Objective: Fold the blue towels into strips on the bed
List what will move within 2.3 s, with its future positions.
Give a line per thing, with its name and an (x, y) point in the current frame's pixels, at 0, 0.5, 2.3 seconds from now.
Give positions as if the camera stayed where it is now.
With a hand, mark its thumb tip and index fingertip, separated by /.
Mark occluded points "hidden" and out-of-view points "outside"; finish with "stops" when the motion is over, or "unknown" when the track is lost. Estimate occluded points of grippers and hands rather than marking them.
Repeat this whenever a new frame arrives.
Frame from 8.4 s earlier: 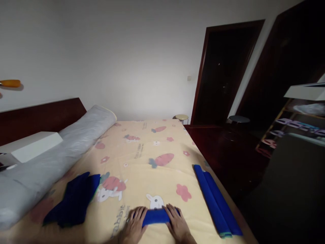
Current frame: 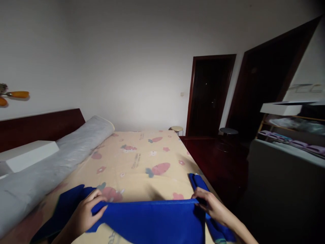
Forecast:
blue towel: (151, 221) (150, 200) (150, 223)
left hand: (105, 204)/(107, 201) (108, 191)/(107, 191) (100, 236)/(101, 238)
right hand: (195, 200)/(193, 202) (189, 173)/(187, 176) (201, 240)/(198, 238)

